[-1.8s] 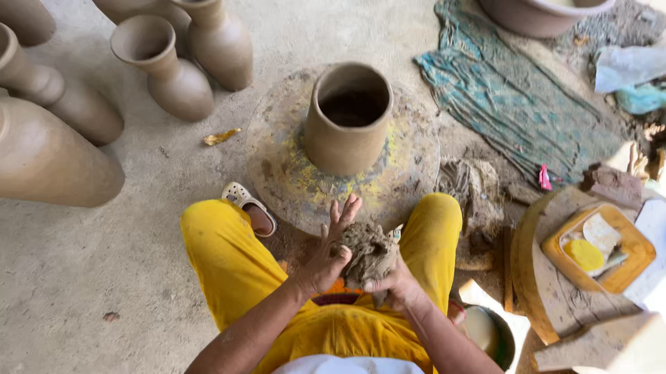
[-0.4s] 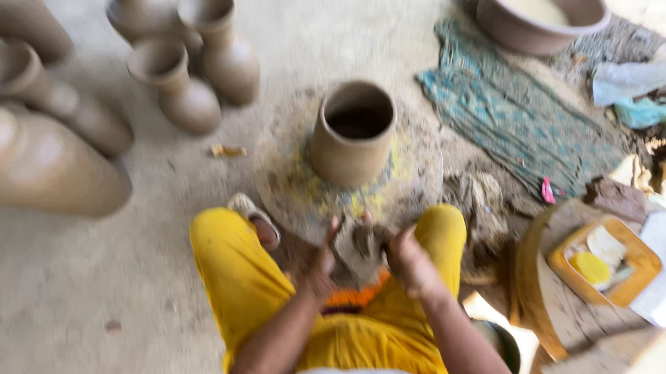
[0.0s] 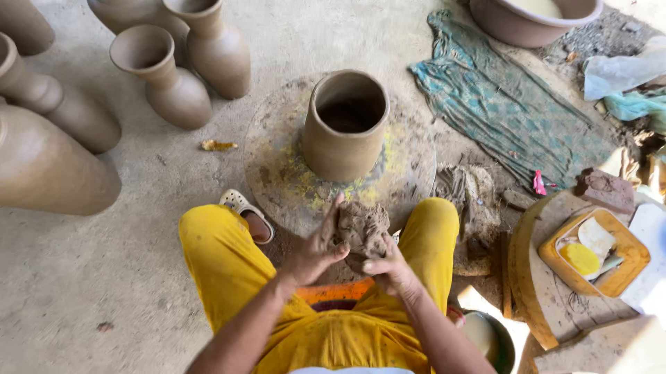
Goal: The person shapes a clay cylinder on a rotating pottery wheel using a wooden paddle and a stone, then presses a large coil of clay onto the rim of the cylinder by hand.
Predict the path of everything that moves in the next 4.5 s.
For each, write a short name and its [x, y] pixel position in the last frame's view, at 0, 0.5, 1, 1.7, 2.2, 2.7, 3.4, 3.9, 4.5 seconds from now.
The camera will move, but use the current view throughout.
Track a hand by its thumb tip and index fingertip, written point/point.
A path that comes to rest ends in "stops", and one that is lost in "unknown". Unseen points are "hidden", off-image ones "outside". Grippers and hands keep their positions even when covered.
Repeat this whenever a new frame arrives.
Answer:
lump of wet clay: [362, 229] [355, 225] [313, 233] [359, 222] [357, 225] [341, 239] [341, 220] [353, 231] [336, 244]
left hand: [342, 245]/[335, 185] [366, 245]/[326, 193] [288, 213]/[313, 206] [337, 229]/[329, 181] [361, 239]/[345, 202] [318, 209]/[335, 209] [313, 205]/[345, 193] [352, 248]/[351, 204] [307, 203]/[326, 204]
right hand: [362, 267]/[363, 227] [355, 234]/[350, 229] [480, 240]/[468, 213] [368, 255]/[358, 214] [348, 234]/[349, 222] [347, 268]/[347, 249] [387, 233]/[393, 200] [344, 253]/[347, 237] [348, 271]/[351, 256]

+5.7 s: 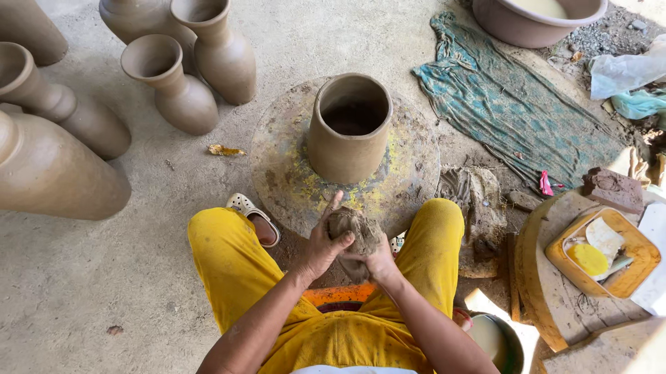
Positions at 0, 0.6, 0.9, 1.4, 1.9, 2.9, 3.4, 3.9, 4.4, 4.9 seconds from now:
lump of wet clay: [355, 233] [320, 230] [339, 228] [372, 232] [367, 232] [354, 226] [357, 231] [342, 227] [354, 217] [366, 210]
left hand: [350, 238]/[335, 190] [289, 203]/[320, 196] [301, 198]/[342, 182] [353, 216]/[334, 166] [360, 230]/[349, 200] [363, 238]/[357, 205] [356, 230]/[346, 191] [354, 225]/[347, 211] [378, 245]/[364, 208] [392, 245]/[350, 180]
right hand: [346, 243]/[348, 224] [416, 255]/[421, 218] [407, 224]/[420, 185] [364, 271]/[390, 201] [352, 258]/[380, 212] [347, 259]/[382, 209] [348, 274]/[379, 208] [364, 286]/[369, 213] [343, 273]/[384, 209] [345, 273]/[354, 236]

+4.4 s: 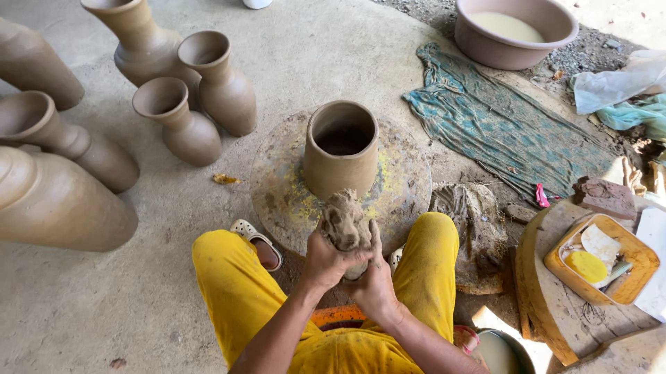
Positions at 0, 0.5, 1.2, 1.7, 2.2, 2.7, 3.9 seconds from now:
lump of wet clay: [347, 229] [357, 221] [371, 216] [350, 229] [379, 248] [386, 234] [398, 211]
left hand: [368, 253]/[355, 220] [381, 252]/[340, 194] [385, 250]/[343, 184] [368, 267]/[359, 236] [390, 292]/[379, 255] [394, 295]/[375, 237] [398, 277]/[359, 211]
right hand: [339, 284]/[374, 220] [342, 285]/[348, 248] [343, 283]/[354, 236] [371, 278]/[382, 212] [382, 235]/[380, 191] [368, 236]/[386, 186] [380, 203]/[417, 162]

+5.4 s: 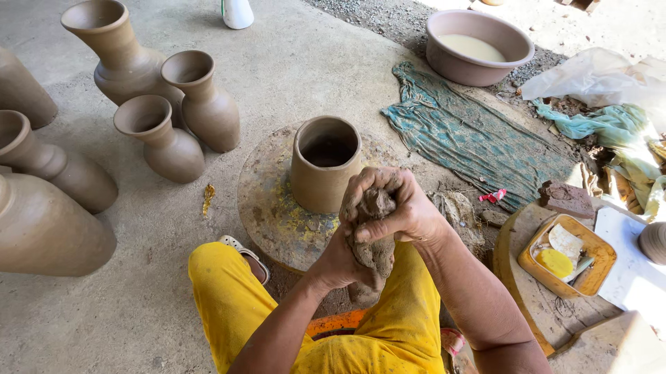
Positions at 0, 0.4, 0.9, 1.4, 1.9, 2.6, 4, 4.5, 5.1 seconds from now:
lump of wet clay: [374, 234] [374, 196] [367, 180] [359, 194] [373, 185] [407, 152] [381, 162] [381, 152] [383, 143]
left hand: [376, 286]/[374, 201] [371, 273]/[356, 182] [378, 242]/[346, 190] [357, 234]/[361, 149] [366, 248]/[361, 172] [354, 214]/[335, 162] [322, 188]/[306, 148] [327, 197]/[339, 131] [338, 200]/[343, 133]
right hand: [359, 239]/[359, 206] [366, 181]/[374, 147] [356, 162]/[370, 109] [343, 199]/[340, 166] [358, 155]/[368, 128] [455, 100]/[474, 80] [436, 133]/[447, 125] [424, 116]/[434, 108] [416, 99]/[423, 92]

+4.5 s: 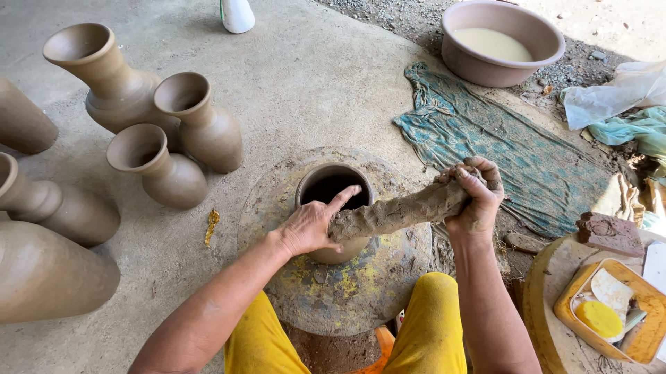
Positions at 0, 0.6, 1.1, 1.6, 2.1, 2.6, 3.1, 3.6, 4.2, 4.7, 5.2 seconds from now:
lump of wet clay: [406, 210] [407, 195] [404, 182] [406, 168] [400, 176] [393, 192] [394, 203] [383, 202] [377, 203] [378, 201] [378, 193]
left hand: [342, 253]/[355, 181] [354, 254]/[360, 178] [370, 245]/[365, 167] [381, 228]/[363, 158] [338, 205]/[304, 180] [297, 259]/[267, 250] [351, 250]/[366, 172] [347, 248]/[368, 178] [348, 246]/[365, 176] [355, 240]/[368, 175] [358, 227]/[362, 167]
right hand: [460, 171]/[473, 162] [449, 147]/[458, 139] [437, 129]/[446, 122] [429, 117]/[436, 110] [436, 118]/[442, 114] [445, 138]/[452, 132] [427, 158]/[438, 150] [417, 159]/[428, 152] [410, 159]/[418, 152] [408, 157]/[415, 151] [402, 149]/[408, 144]

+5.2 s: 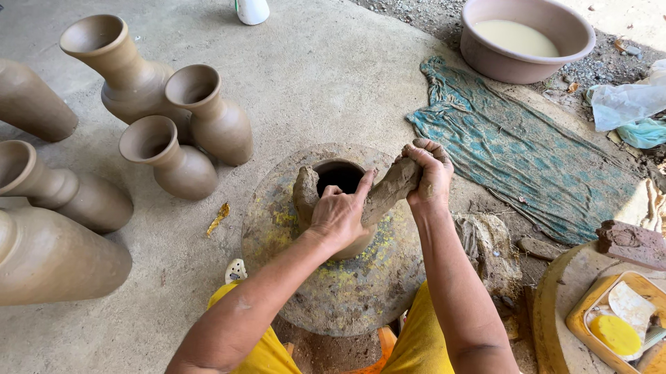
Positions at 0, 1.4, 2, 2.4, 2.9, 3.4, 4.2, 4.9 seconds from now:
lump of wet clay: [383, 194] [356, 210] [366, 214] [365, 212] [369, 212] [372, 209] [371, 198] [368, 205]
left hand: [362, 228]/[368, 166] [285, 236]/[266, 230] [347, 248]/[373, 175] [347, 251]/[374, 180] [352, 245]/[371, 178] [364, 242]/[371, 175] [363, 234]/[369, 163] [360, 249]/[371, 166]
right hand: [410, 149]/[417, 143] [417, 159]/[417, 161] [398, 177]/[401, 188] [390, 176]/[393, 185] [386, 177]/[389, 188] [403, 168]/[390, 174] [394, 222]/[419, 212] [415, 210]/[438, 204]

